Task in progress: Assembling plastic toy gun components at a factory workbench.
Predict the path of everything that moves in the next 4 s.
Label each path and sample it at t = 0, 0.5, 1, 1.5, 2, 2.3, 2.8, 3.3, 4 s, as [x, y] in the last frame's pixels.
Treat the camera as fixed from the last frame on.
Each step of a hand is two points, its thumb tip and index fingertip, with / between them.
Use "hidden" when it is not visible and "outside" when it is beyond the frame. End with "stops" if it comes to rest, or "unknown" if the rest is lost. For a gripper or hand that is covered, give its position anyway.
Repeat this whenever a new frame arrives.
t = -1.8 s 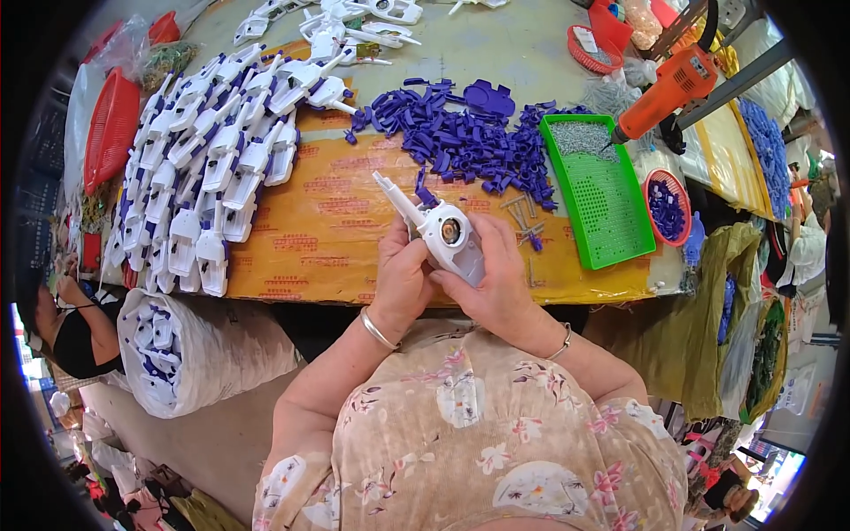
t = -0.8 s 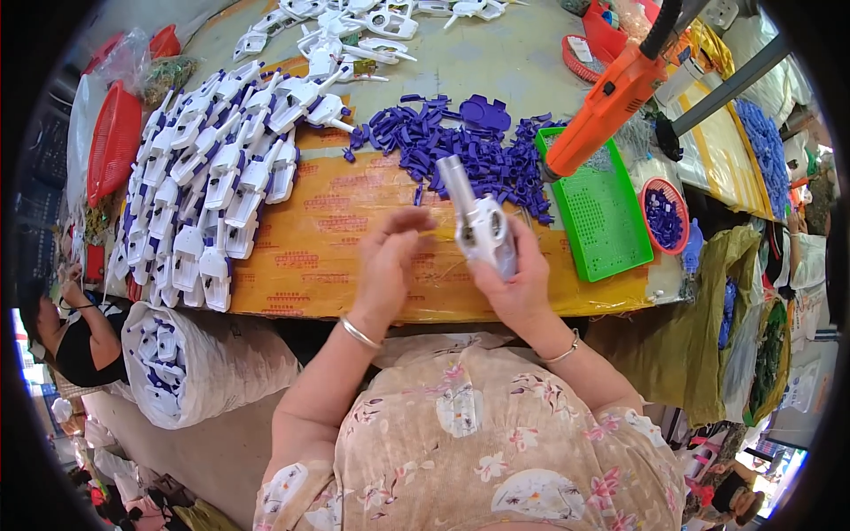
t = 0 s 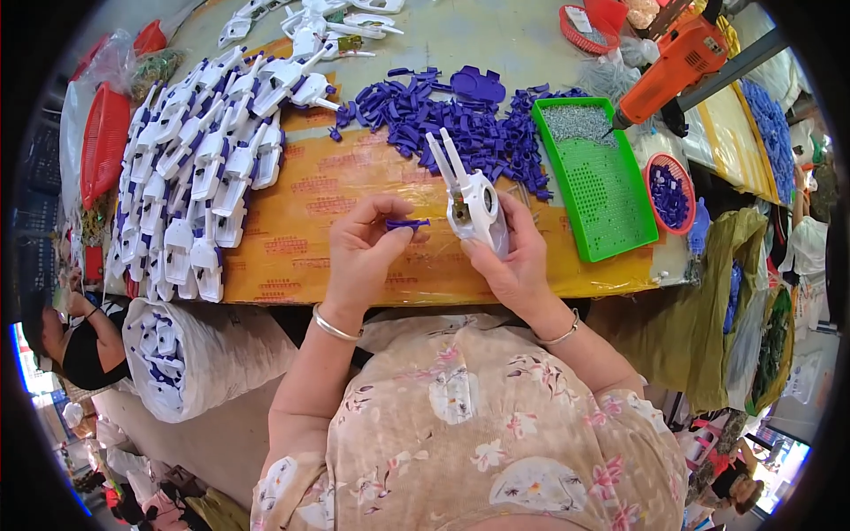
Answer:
white plastic toy body with long stem: [477, 212] [472, 217] [466, 217] [462, 218] [463, 218] [462, 219] [463, 227] [458, 235] [457, 239]
small purple trigger piece: [406, 224] [424, 230] [427, 221] [426, 219] [429, 219] [428, 220] [425, 230] [427, 245] [426, 247]
left hand: [406, 229]/[412, 217] [423, 238]/[425, 212] [429, 230]/[424, 213] [428, 227]/[424, 213] [433, 231]/[425, 214] [433, 230]/[423, 215] [428, 237]/[421, 206] [438, 257]/[443, 206] [436, 262]/[439, 206]
right hand: [468, 242]/[489, 193] [459, 250]/[488, 195] [451, 254]/[480, 198] [450, 256]/[478, 200] [450, 255]/[478, 199] [452, 257]/[478, 199] [450, 265]/[478, 200] [457, 266]/[472, 210] [457, 269]/[479, 212]

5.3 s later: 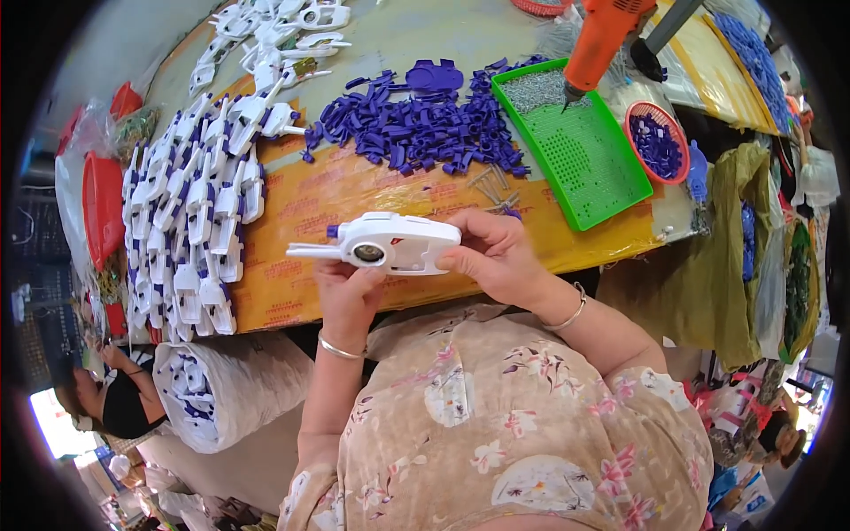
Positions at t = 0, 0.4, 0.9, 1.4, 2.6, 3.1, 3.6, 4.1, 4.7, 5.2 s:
white plastic toy body with long stem: [392, 246] [402, 245] [413, 238] [411, 224] [440, 265] [421, 270] [448, 285] [438, 299] [443, 295] [448, 297]
small purple trigger piece: hidden hidden [381, 232] [386, 201] hidden hidden hidden hidden hidden hidden
small purple tip cap: hidden hidden hidden hidden hidden hidden hidden [440, 200] [449, 204] [413, 188]
left hand: [380, 269]/[363, 231] [393, 273]/[369, 227] [407, 264]/[370, 201] [413, 269]/[411, 239] [427, 194]/[433, 194] [408, 192]/[415, 198] [442, 209]/[447, 202] [447, 228]/[452, 224] [455, 229]/[460, 228] [464, 229]/[469, 226]
right hand: [440, 260]/[435, 243] [430, 243]/[430, 199] [425, 226]/[424, 211] [434, 216]/[424, 204] [479, 253]/[481, 229] [661, 149]/[660, 145] [613, 179]/[602, 171] [446, 193]/[441, 193] [452, 202]/[450, 203] [459, 210]/[468, 215]

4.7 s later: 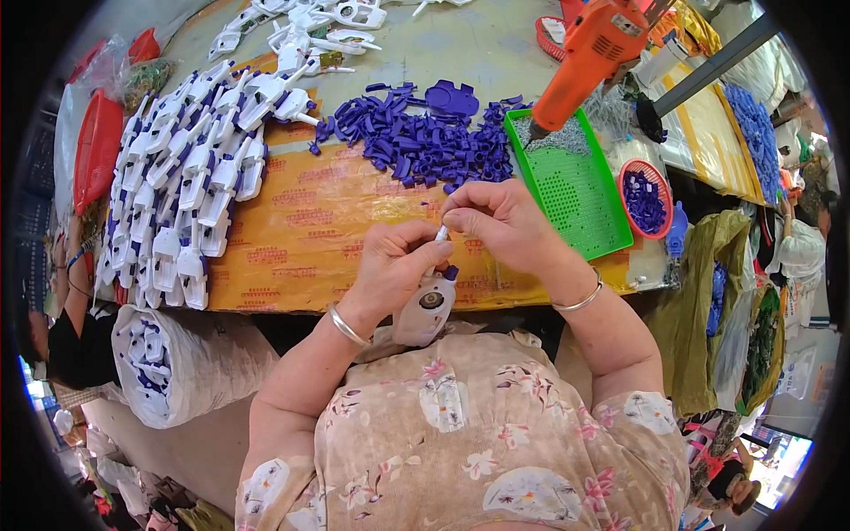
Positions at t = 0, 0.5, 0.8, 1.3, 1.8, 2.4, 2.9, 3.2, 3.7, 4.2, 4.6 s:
white plastic toy body with long stem: [426, 308] [430, 310] [430, 304] [403, 256] [359, 221] [355, 221] [390, 204] [379, 206] [379, 207] [371, 219] [365, 230]
small purple tip cap: [446, 222] [415, 200] [397, 189] [369, 171] [303, 160] [296, 167] [314, 157] [314, 165] [317, 175] [276, 209] [259, 233]
purple oval cover plate: [452, 98] [452, 98] [452, 98] [452, 98] [452, 98] [418, 84] [414, 209] [394, 215] [391, 215] [374, 227] [366, 241]
left hand: [448, 246]/[452, 246] [456, 248]/[460, 246] [452, 239]/[455, 234] [383, 182]/[386, 174] [340, 206]/[353, 192] [325, 204]/[342, 188] [359, 200]/[374, 173] [355, 204]/[370, 176] [396, 220]/[371, 176] [376, 243]/[365, 194] [367, 265]/[359, 203]
right hand: [451, 220]/[447, 222] [455, 230]/[462, 236] [450, 218]/[451, 226] [422, 281]/[414, 254] [416, 153]/[422, 142] [444, 102]/[445, 89] [411, 239]/[425, 206] [396, 249]/[402, 189] [399, 250]/[393, 201] [409, 241]/[406, 209] [401, 252]/[399, 214]

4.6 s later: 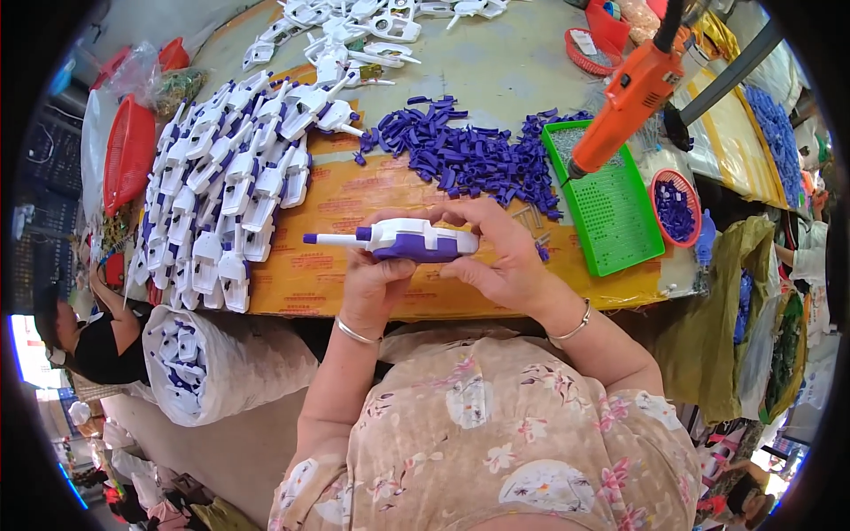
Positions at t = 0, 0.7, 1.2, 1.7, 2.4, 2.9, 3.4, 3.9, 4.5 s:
white plastic toy body with long stem: [414, 238] [427, 241] [457, 226] [449, 226] [156, 139] [169, 139] hidden hidden hidden
small purple tip cap: [309, 239] [343, 227] [481, 133] [469, 141] [175, 89] hidden hidden hidden hidden
purple oval cover plate: [414, 248] [433, 254] [462, 227] [455, 227] [157, 141] hidden hidden hidden hidden
left hand: [416, 270]/[407, 212] [439, 272]/[422, 196] [460, 263]/[448, 251] [445, 260]/[446, 234] [158, 155]/[152, 147] [183, 157]/[182, 136] [339, 302]/[330, 286] [349, 286]/[341, 279] [356, 120]/[350, 116]
right hand: [448, 259]/[447, 223] [451, 265]/[452, 222] [486, 215]/[467, 204] [469, 223]/[454, 209] [461, 240]/[460, 240] [465, 241]/[465, 241] [464, 252]/[462, 248] [497, 284]/[496, 281] [487, 293]/[490, 289]

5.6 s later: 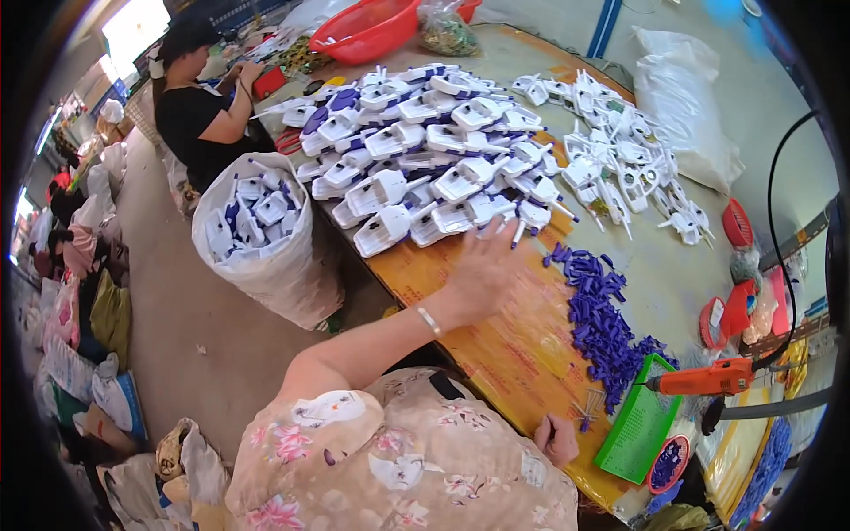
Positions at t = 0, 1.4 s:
left hand: [508, 276]/[526, 241] [394, 139]/[414, 121]

